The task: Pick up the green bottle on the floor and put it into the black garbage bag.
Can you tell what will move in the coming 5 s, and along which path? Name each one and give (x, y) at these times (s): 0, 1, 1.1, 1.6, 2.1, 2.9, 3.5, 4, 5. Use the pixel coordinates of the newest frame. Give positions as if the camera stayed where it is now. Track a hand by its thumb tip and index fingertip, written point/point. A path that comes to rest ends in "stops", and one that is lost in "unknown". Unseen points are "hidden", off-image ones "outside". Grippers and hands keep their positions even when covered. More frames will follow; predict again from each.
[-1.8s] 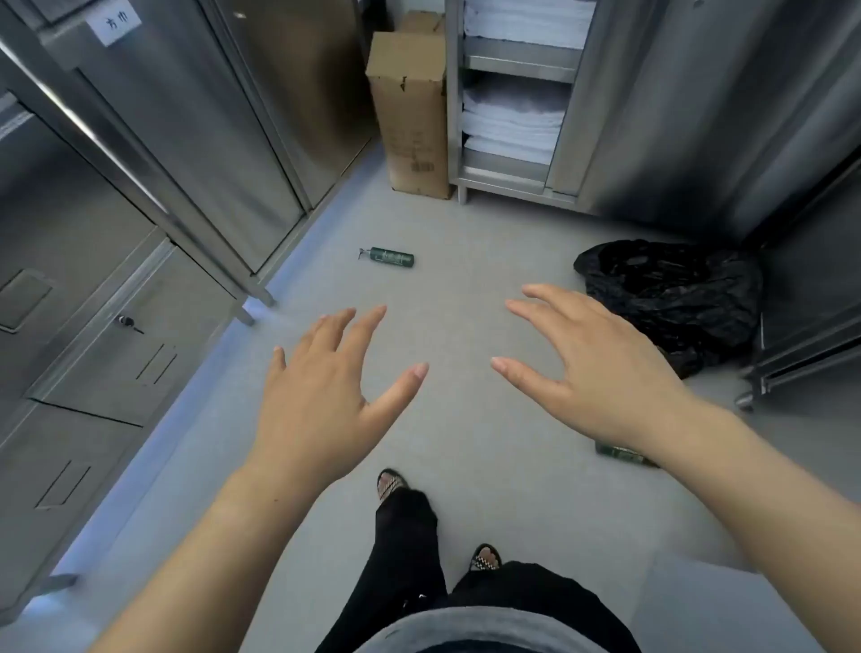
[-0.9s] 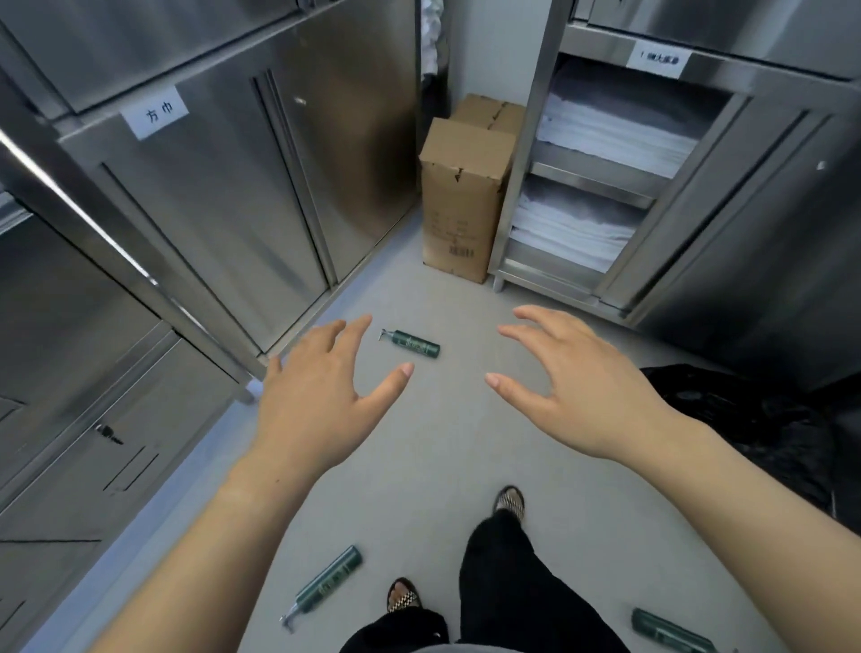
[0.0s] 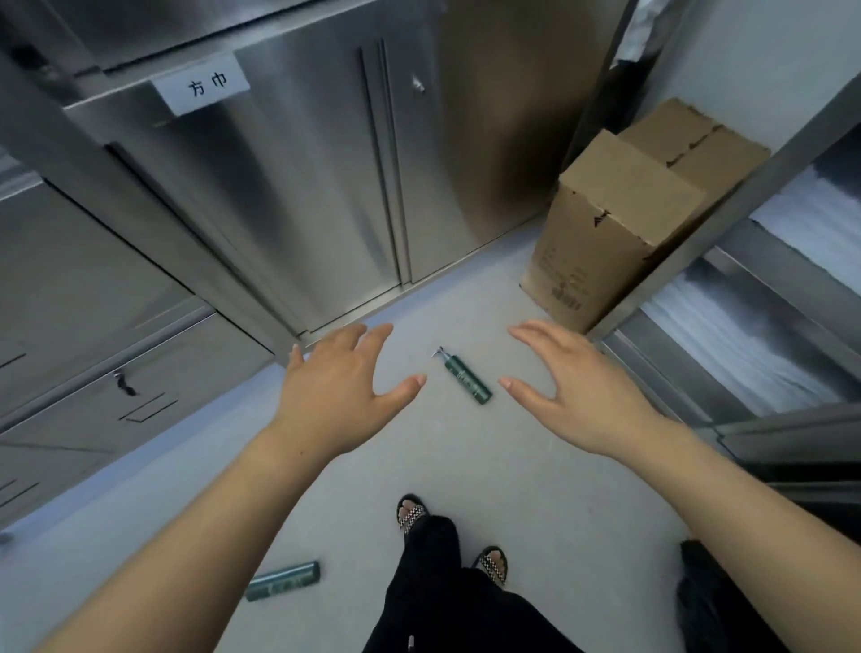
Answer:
green pump bottle: (467, 378) (467, 378) (467, 378) (467, 378) (462, 380) (464, 395) (411, 422) (373, 476) (342, 504)
left hand: (419, 371)/(388, 318) (444, 383)/(432, 368) (444, 387)/(433, 373) (439, 404)/(426, 385) (440, 417)/(426, 393) (426, 415)/(415, 397) (384, 460)/(365, 449) (338, 520)/(320, 514) (307, 565)/(289, 552)
right hand: (504, 376)/(511, 326) (470, 379)/(473, 363) (469, 381)/(471, 366) (468, 387)/(472, 369) (467, 396)/(469, 376) (462, 402)/(462, 376) (408, 428)/(400, 402) (370, 483)/(358, 458) (338, 512)/(321, 490)

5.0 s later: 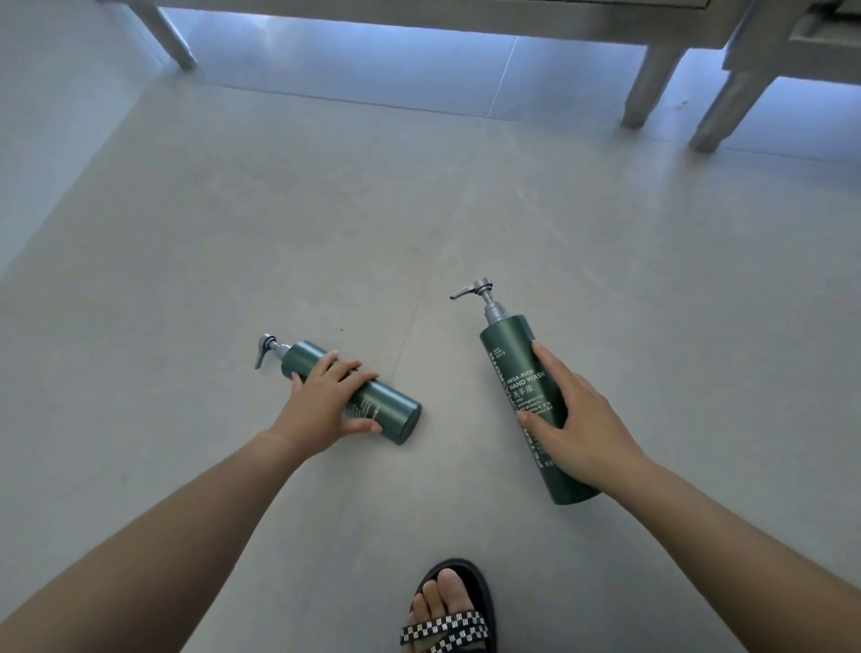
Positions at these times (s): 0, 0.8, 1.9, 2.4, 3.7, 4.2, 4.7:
green pump bottle: (534, 404) (643, 438) hidden hidden hidden hidden hidden
green pump bottle: (347, 390) (439, 399) hidden hidden hidden hidden hidden
left hand: (377, 425)/(373, 373) (464, 390)/(422, 331) unknown
right hand: (517, 409)/(533, 335) (629, 439)/(663, 366) unknown

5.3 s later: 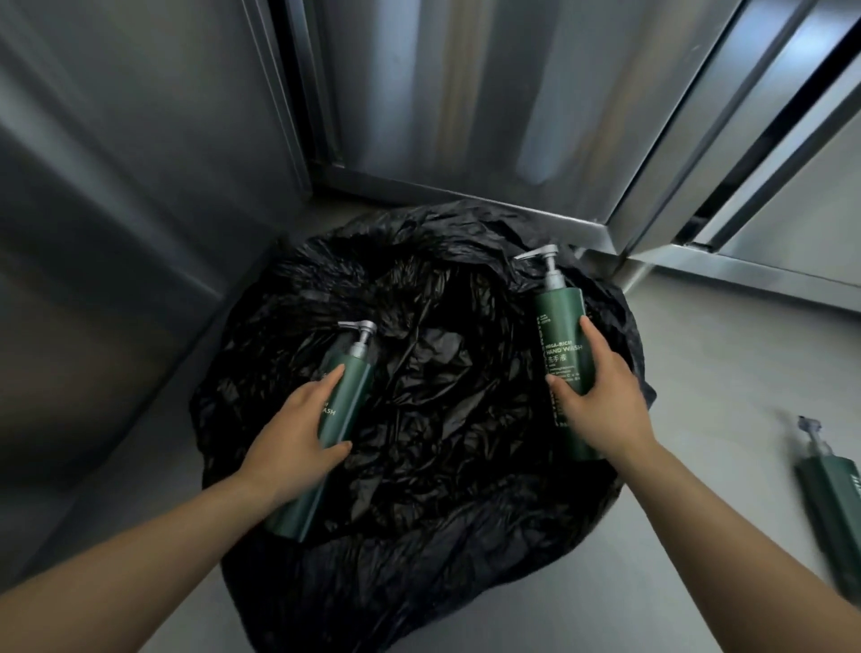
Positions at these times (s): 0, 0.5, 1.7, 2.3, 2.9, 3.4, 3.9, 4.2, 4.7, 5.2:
green pump bottle: (569, 370) (510, 366) (484, 409) stops
green pump bottle: (327, 438) (337, 439) (398, 392) (399, 382) stops
green pump bottle: (834, 518) (834, 518) (834, 518) (834, 518) (834, 518) outside (799, 484) (765, 370) (612, 357) (516, 428)
left hand: (353, 440)/(338, 357) (364, 438)/(334, 349) (432, 411)/(400, 328) (542, 424)/(526, 360) (812, 416)/(786, 360) (811, 528)/(792, 475) (765, 478)/(748, 425) (758, 413)/(734, 354) (480, 407)/(451, 346) (436, 545)/(427, 501)
right hand: (546, 374)/(587, 313) (485, 373)/(526, 298) (576, 403)/(616, 351) (678, 404)/(681, 356) outside outside (796, 478)/(826, 438) (768, 371)/(800, 319) (607, 368)/(628, 287) (491, 442)/(523, 359)

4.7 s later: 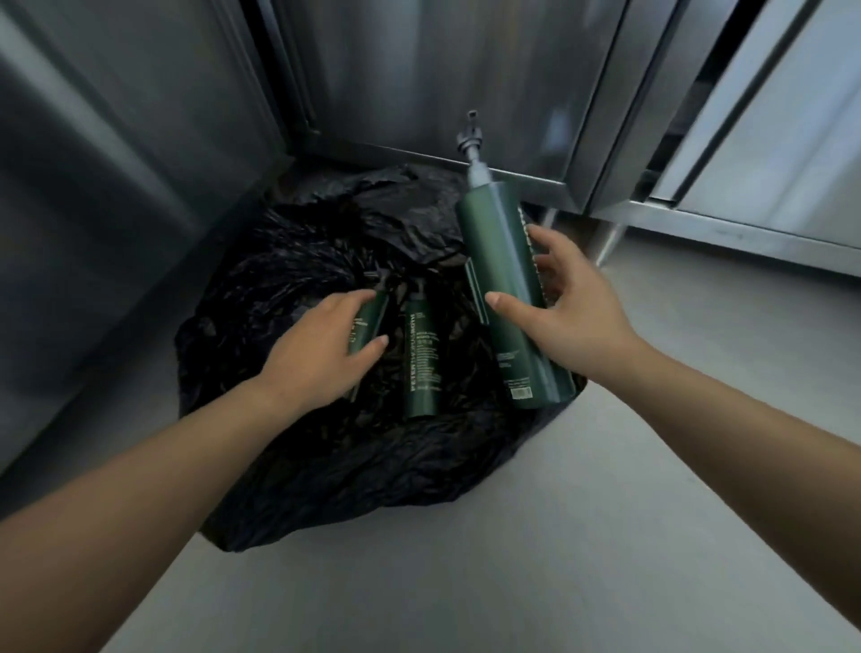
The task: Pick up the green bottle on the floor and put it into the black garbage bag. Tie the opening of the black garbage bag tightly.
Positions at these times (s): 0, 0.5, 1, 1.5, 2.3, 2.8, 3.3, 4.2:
green pump bottle: (513, 292) (430, 358) (379, 364) stops
black garbage bag: (377, 357) (377, 357) (377, 357) (377, 357) (381, 359) (375, 366) (353, 341) (365, 350)
left hand: (389, 334)/(373, 282) (340, 447)/(349, 419) (332, 492)/(339, 468) (293, 440)/(300, 412) (369, 381)/(372, 359) (423, 320)/(423, 305) (456, 282)/(452, 278) (505, 278)/(516, 279)
right hand: (486, 292)/(522, 223) (389, 361)/(430, 292) (339, 360)/(382, 307) (371, 397)/(389, 333) (523, 283)/(520, 289) (523, 242)/(520, 245) (524, 218)/(516, 228) (538, 232)/(531, 237)

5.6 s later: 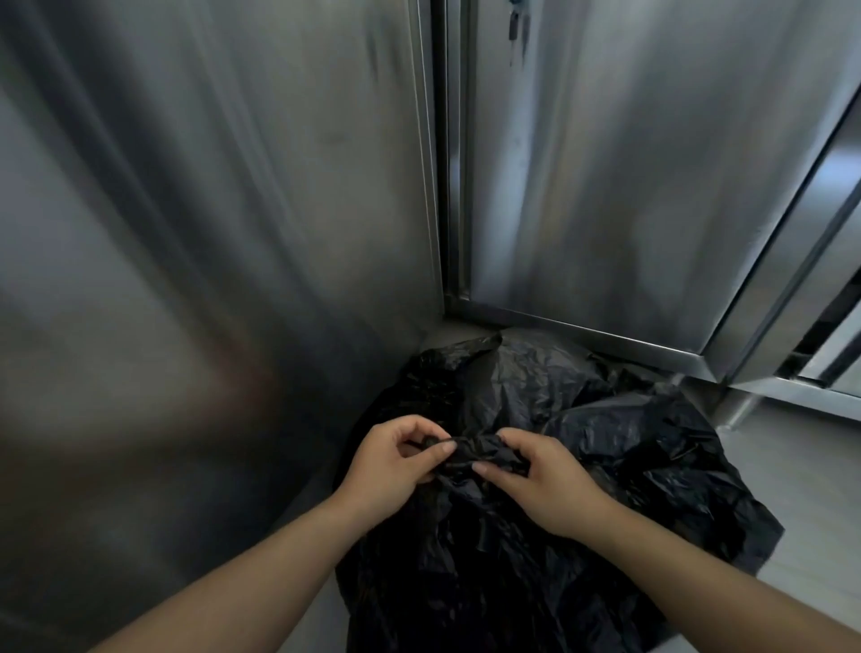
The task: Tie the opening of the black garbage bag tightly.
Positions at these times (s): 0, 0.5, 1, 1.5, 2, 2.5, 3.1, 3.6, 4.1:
black garbage bag: (538, 512) (528, 532) (522, 537) (521, 535) (542, 537) (585, 532) (602, 525) (620, 491) (740, 480)
left hand: (456, 446)/(455, 447) (469, 454)/(465, 456) (443, 481)/(438, 478) (387, 503)/(369, 469) (387, 529)/(372, 483) (559, 490)/(575, 456) (621, 508)/(578, 408) (566, 400)/(564, 416) (778, 329)/(785, 312)
right hand: (469, 463)/(466, 455) (491, 471)/(489, 461) (497, 484)/(496, 472) (555, 463)/(536, 453) (632, 462)/(613, 457) (619, 439)/(605, 438) (597, 445)/(593, 424) (712, 386)/(668, 371) (808, 357)/(804, 316)

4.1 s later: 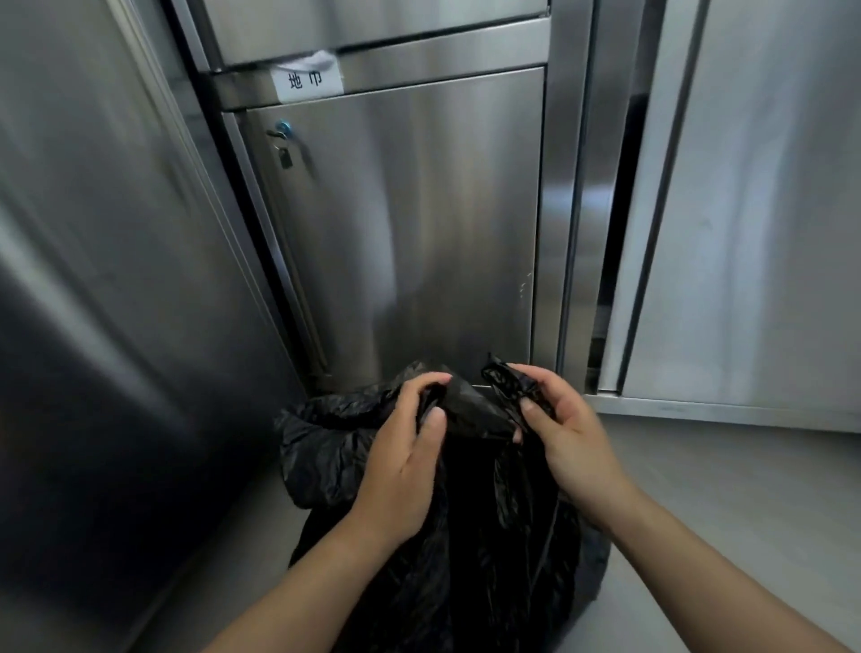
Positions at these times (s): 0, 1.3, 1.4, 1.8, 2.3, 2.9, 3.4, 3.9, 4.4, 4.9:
black garbage bag: (457, 525) (406, 564) (405, 564) (408, 566) (401, 569) (391, 555) (391, 550) (399, 548) stops
left hand: (442, 399)/(464, 379) (418, 455)/(417, 436) (410, 446)/(415, 442) (386, 444)/(401, 446) (399, 448)/(396, 437) (369, 416)/(367, 402) (361, 422)/(363, 409) (381, 444)/(383, 431) (385, 450)/(388, 415) (398, 442)/(401, 412)
right hand: (517, 401)/(499, 372) (421, 439)/(415, 447) (422, 441)/(419, 447) (438, 423)/(438, 434) (407, 460)/(398, 428) (396, 456)/(399, 386) (401, 460)/(393, 365) (402, 469)/(384, 411) (405, 450)/(398, 449) (409, 446)/(403, 410)

